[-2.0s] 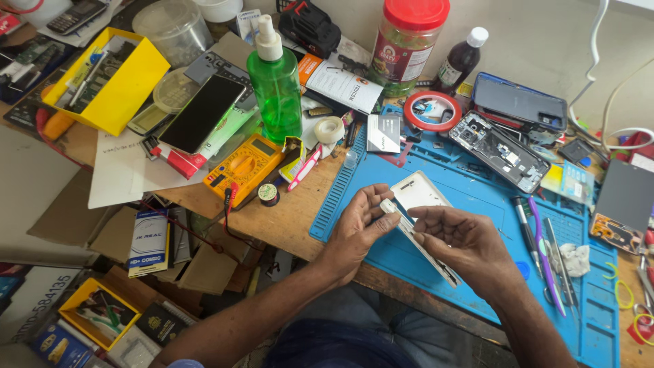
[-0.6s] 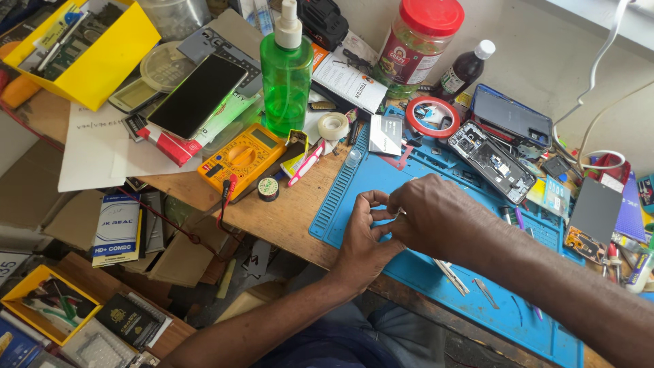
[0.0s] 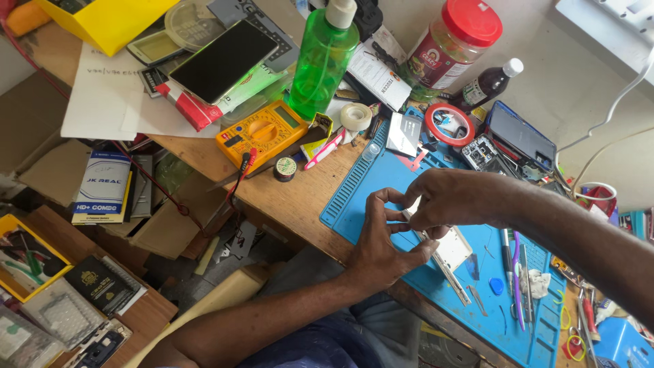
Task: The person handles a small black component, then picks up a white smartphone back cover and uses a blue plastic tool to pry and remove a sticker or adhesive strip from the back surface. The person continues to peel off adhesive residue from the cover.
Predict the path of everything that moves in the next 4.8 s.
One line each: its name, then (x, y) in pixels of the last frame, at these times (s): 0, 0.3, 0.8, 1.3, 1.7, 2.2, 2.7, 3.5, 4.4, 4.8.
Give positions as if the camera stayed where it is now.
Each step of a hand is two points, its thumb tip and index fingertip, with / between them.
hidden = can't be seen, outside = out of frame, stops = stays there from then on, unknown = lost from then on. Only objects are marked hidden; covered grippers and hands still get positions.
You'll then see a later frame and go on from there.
white smartphone: (435, 255) (439, 254) (436, 259) (432, 258) (431, 255) (436, 259) (437, 264) (462, 269) (455, 253) (464, 253)
left hand: (434, 247)/(402, 198) (439, 251)/(402, 199) (437, 255)/(401, 200) (438, 261)/(401, 203) (432, 250)/(402, 201) (417, 254)/(412, 215) (424, 259)/(426, 224) (460, 277)/(473, 267) (452, 274)/(498, 270) (462, 269)/(508, 267)
right hand: (406, 229)/(405, 210) (404, 234)/(412, 206) (408, 237)/(409, 204) (408, 231)/(410, 207) (422, 229)/(414, 203) (473, 322)/(475, 288) (466, 308)/(466, 289) (484, 292)/(483, 277) (463, 283)/(459, 279) (471, 284)/(466, 255)

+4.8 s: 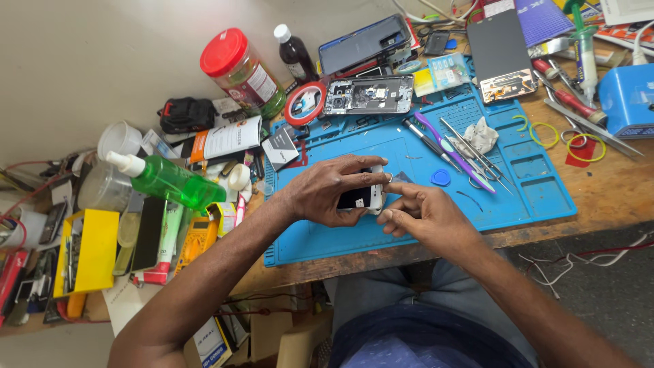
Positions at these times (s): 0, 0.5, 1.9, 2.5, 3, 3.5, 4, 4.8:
white smartphone: (354, 198) (357, 189) (375, 190) (373, 188) (372, 191) (373, 192) (375, 193) (379, 177)
left hand: (359, 213)/(387, 178) (362, 208)/(386, 176) (378, 207)/(407, 175) (374, 205)/(404, 175) (374, 205)/(403, 177) (375, 209)/(405, 179) (375, 207)/(410, 181) (381, 193)/(408, 167)
right hand: (390, 212)/(378, 187) (387, 200)/(382, 182) (399, 202)/(388, 190) (405, 198)/(389, 176) (400, 197)/(385, 184) (400, 198)/(383, 183) (403, 202)/(385, 183) (417, 198)/(414, 156)

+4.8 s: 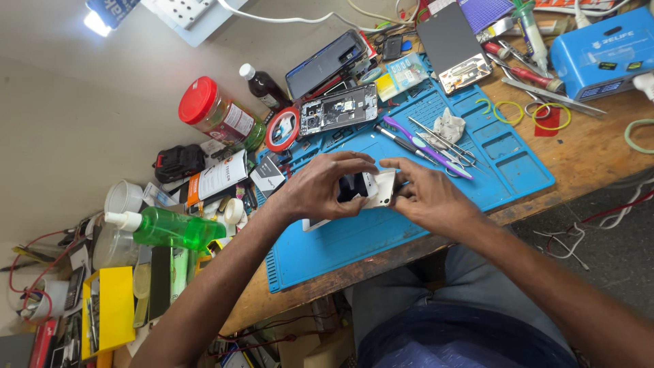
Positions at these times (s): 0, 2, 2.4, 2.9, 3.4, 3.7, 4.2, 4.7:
white smartphone: (349, 189) hidden (355, 238) (351, 252) (353, 244) (348, 230) (347, 233) (338, 239)
white phone back cover: (379, 190) (379, 190) (379, 190) (379, 190) (379, 190) (379, 190) (350, 191) (332, 200)
right hand: (394, 200)/(384, 161) (370, 214)/(366, 217) (396, 241)/(392, 237) (392, 282)/(385, 248) (389, 268)/(391, 234) (386, 253)/(386, 227) (389, 196)/(381, 168) (412, 206)/(401, 191)

